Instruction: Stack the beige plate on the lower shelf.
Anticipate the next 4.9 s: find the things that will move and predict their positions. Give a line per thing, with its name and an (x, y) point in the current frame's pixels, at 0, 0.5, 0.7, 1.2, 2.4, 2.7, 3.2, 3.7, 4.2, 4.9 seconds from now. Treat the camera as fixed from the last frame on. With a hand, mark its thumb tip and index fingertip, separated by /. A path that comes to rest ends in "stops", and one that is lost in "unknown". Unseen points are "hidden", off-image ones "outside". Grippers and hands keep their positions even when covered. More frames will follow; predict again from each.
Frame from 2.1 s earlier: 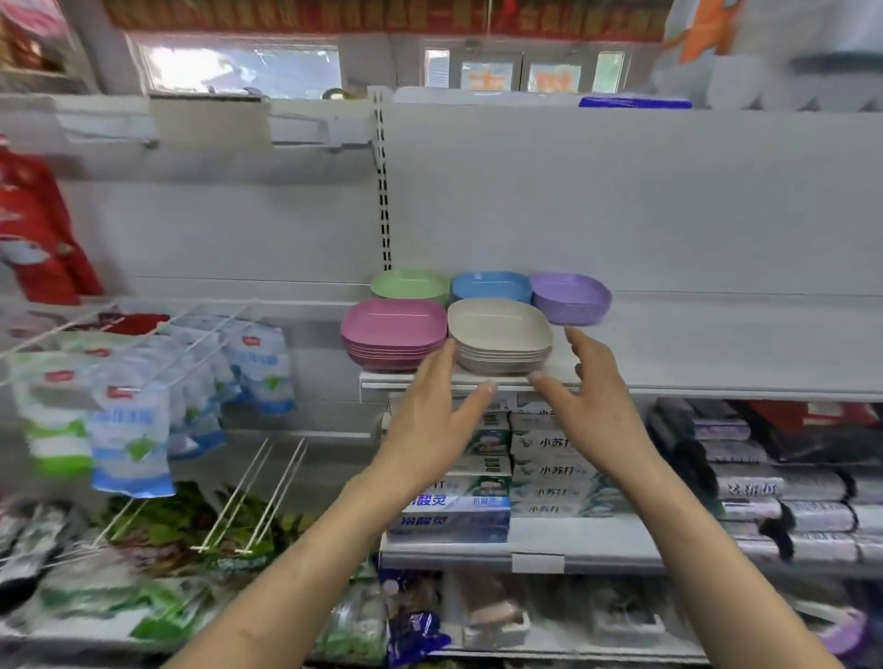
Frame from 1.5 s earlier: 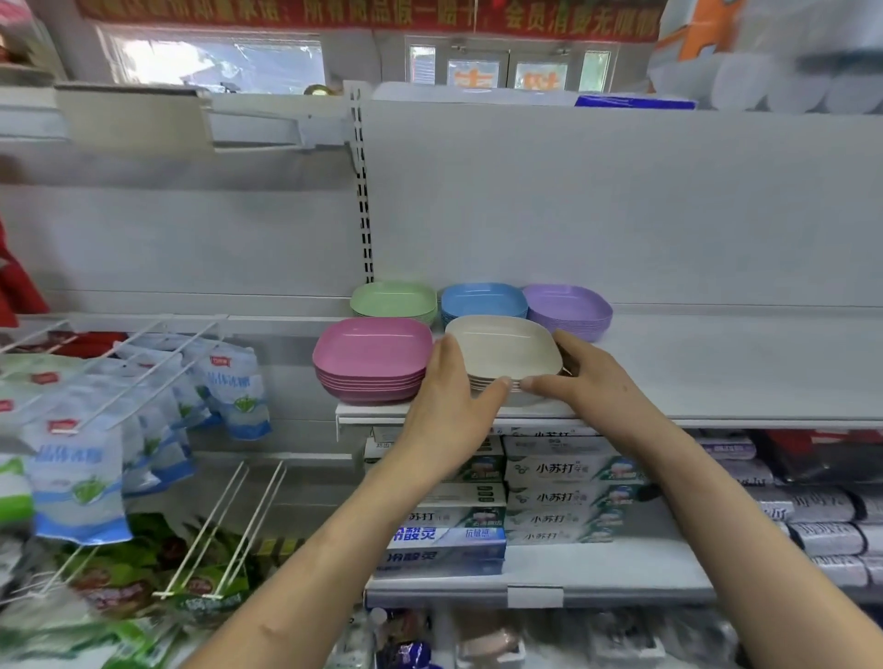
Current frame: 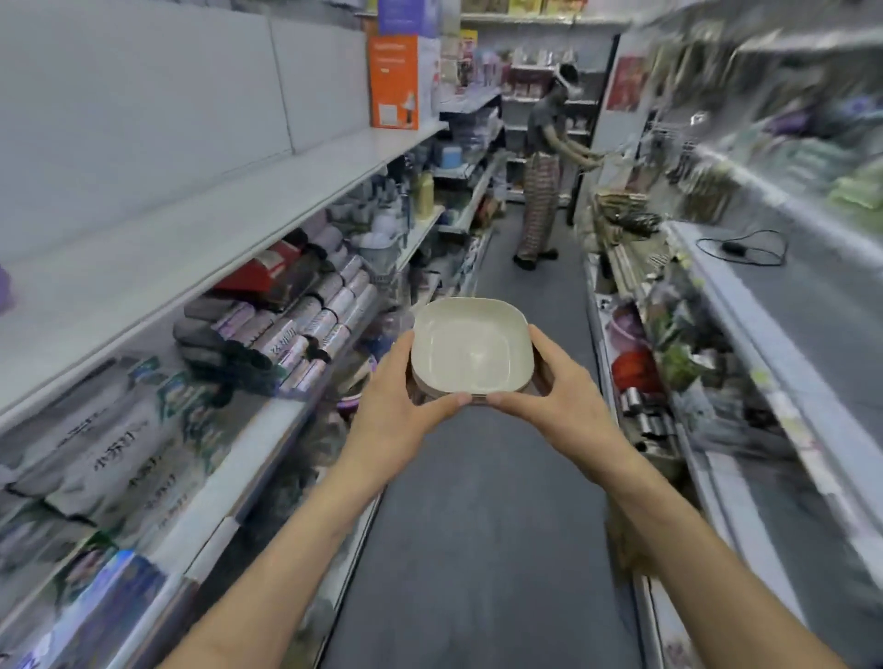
stack of beige plates: (472, 348) (814, 569) outside outside outside outside outside outside stops
left hand: (472, 395)/(435, 331) (790, 628)/(760, 521) outside outside outside outside outside outside (652, 433)/(621, 395) (151, 392)/(102, 368)
right hand: (483, 395)/(507, 317) (821, 648)/(868, 563) outside outside unknown

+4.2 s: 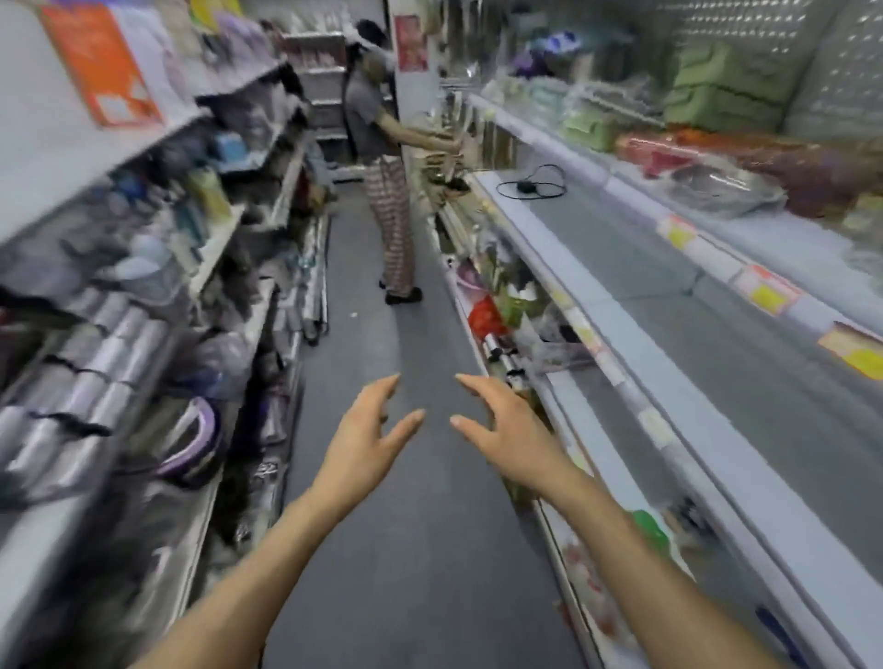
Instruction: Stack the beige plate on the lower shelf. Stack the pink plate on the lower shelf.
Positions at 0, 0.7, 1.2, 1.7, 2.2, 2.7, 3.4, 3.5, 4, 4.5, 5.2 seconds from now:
stack of pink plates: hidden hidden hidden hidden hidden outside (514, 428) (558, 435) (775, 572) outside outside
left hand: (423, 412)/(401, 377) outside unknown
right hand: (452, 417)/(460, 376) outside unknown

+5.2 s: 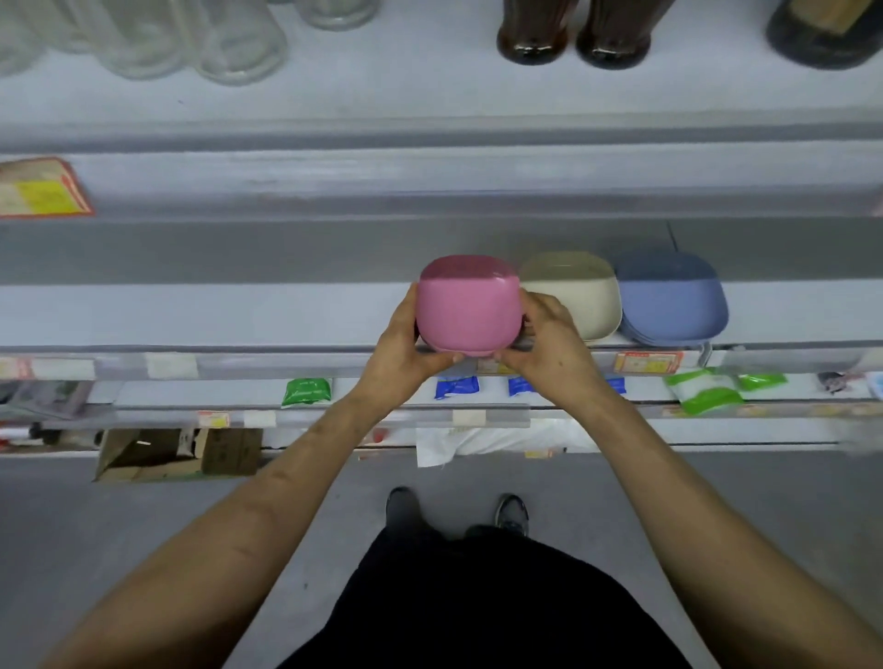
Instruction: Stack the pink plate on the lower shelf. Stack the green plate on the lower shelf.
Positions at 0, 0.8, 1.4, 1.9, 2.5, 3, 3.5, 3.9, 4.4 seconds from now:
left hand: (465, 354)/(437, 283) (461, 346)/(430, 280) (442, 344)/(386, 287) (233, 436)/(127, 417) unknown
right hand: (497, 353)/(507, 289) (499, 338)/(505, 291) (499, 326)/(505, 289) (269, 406)/(247, 377) unknown

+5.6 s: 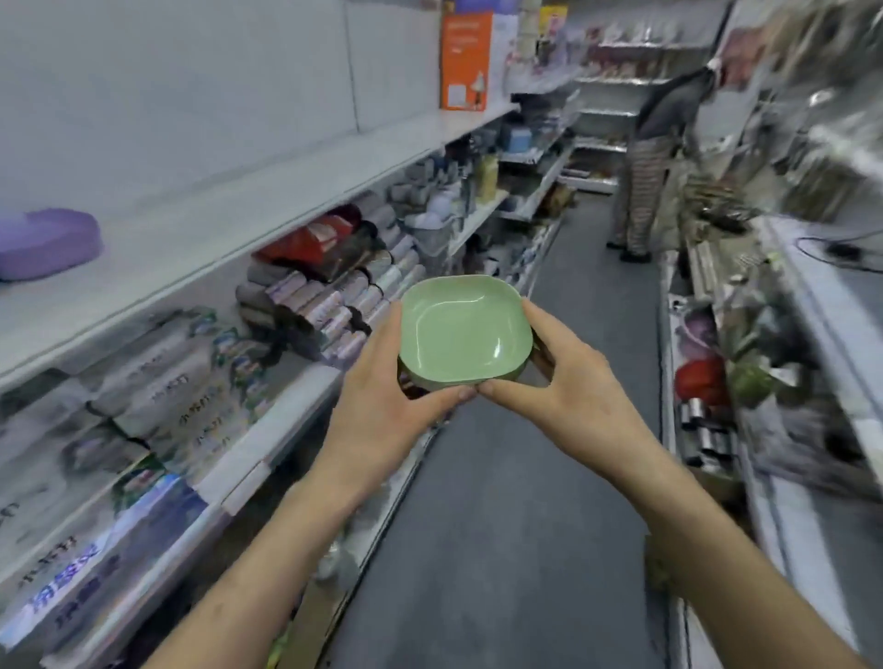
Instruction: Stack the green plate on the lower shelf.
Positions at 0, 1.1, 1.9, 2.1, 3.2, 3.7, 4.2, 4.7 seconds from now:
stack of green plates: (465, 331) outside outside outside outside outside outside outside
left hand: (480, 389)/(437, 298) outside outside outside outside outside outside outside
right hand: (479, 384)/(500, 287) outside outside outside outside outside outside outside

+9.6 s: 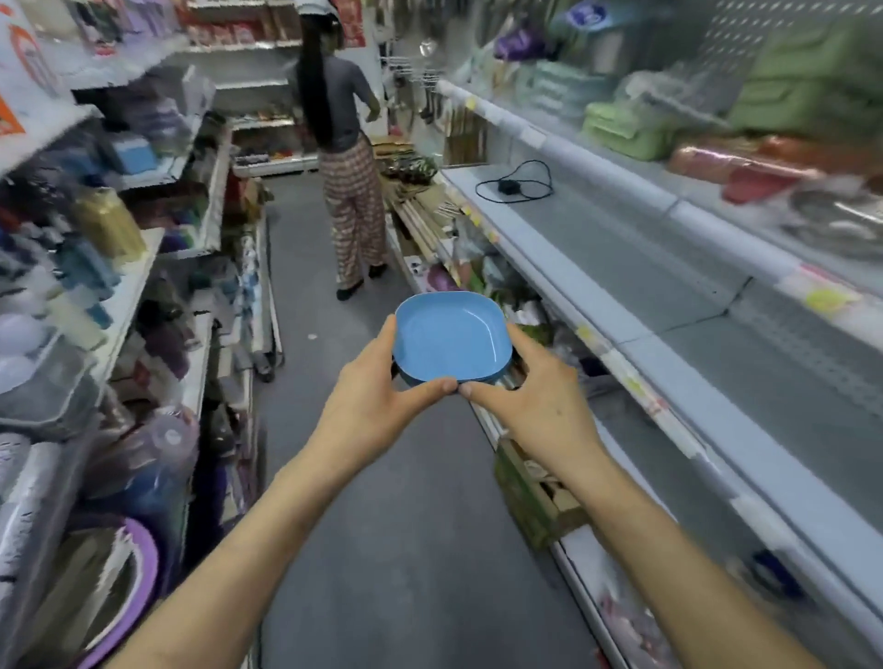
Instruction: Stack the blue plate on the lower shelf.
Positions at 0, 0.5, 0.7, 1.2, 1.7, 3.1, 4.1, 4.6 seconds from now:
stack of bright blue plates: (451, 339) (670, 420) (783, 484) outside outside outside outside outside
left hand: (456, 380)/(427, 309) (666, 462)/(659, 374) (777, 530)/(778, 441) outside outside outside (870, 541)/(832, 478) (578, 429)/(537, 380)
right hand: (456, 381)/(483, 314) (675, 468)/(721, 414) (795, 544)/(853, 494) outside outside outside outside (582, 420)/(567, 384)

